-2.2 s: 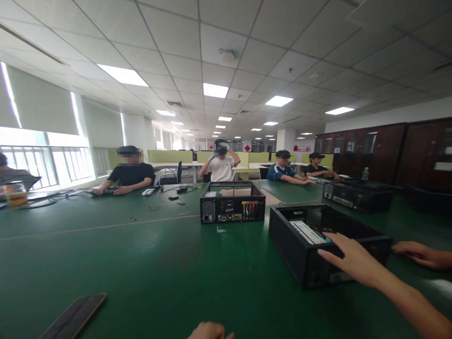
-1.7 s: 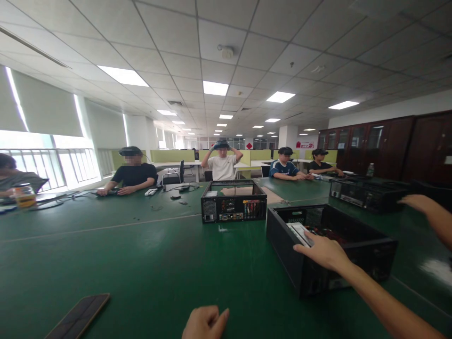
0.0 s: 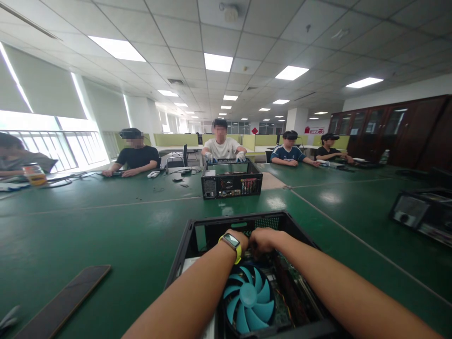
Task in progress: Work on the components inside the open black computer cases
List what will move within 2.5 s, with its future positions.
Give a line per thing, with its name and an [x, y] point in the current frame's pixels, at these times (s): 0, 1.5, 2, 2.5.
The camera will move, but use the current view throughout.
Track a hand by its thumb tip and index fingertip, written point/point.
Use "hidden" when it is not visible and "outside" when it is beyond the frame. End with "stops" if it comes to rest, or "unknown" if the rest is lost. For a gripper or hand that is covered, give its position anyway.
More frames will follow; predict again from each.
open black computer case with turquoise fan: [247, 282] [249, 273] [237, 235] [228, 204]

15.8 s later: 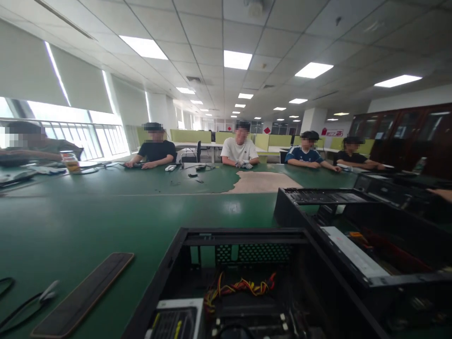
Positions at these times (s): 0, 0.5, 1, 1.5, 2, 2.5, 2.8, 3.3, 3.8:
open black computer case with perforated front panel: hidden [261, 179] [250, 160] stops
open black computer case with black fan and red card: [364, 250] [364, 250] [376, 238] [356, 253] [289, 271] [301, 271] stops

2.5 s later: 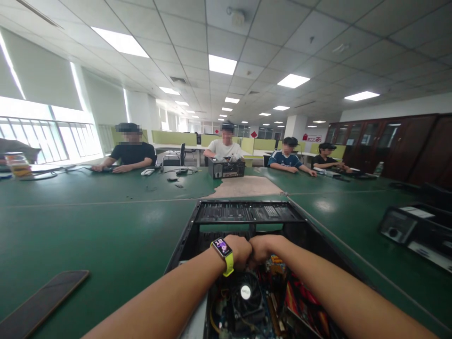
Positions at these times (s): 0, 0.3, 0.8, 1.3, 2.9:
right hand: [252, 278]/[252, 264] [256, 277]/[254, 269] [265, 269]/[257, 269] [258, 264]/[258, 261] [257, 271]/[253, 265]

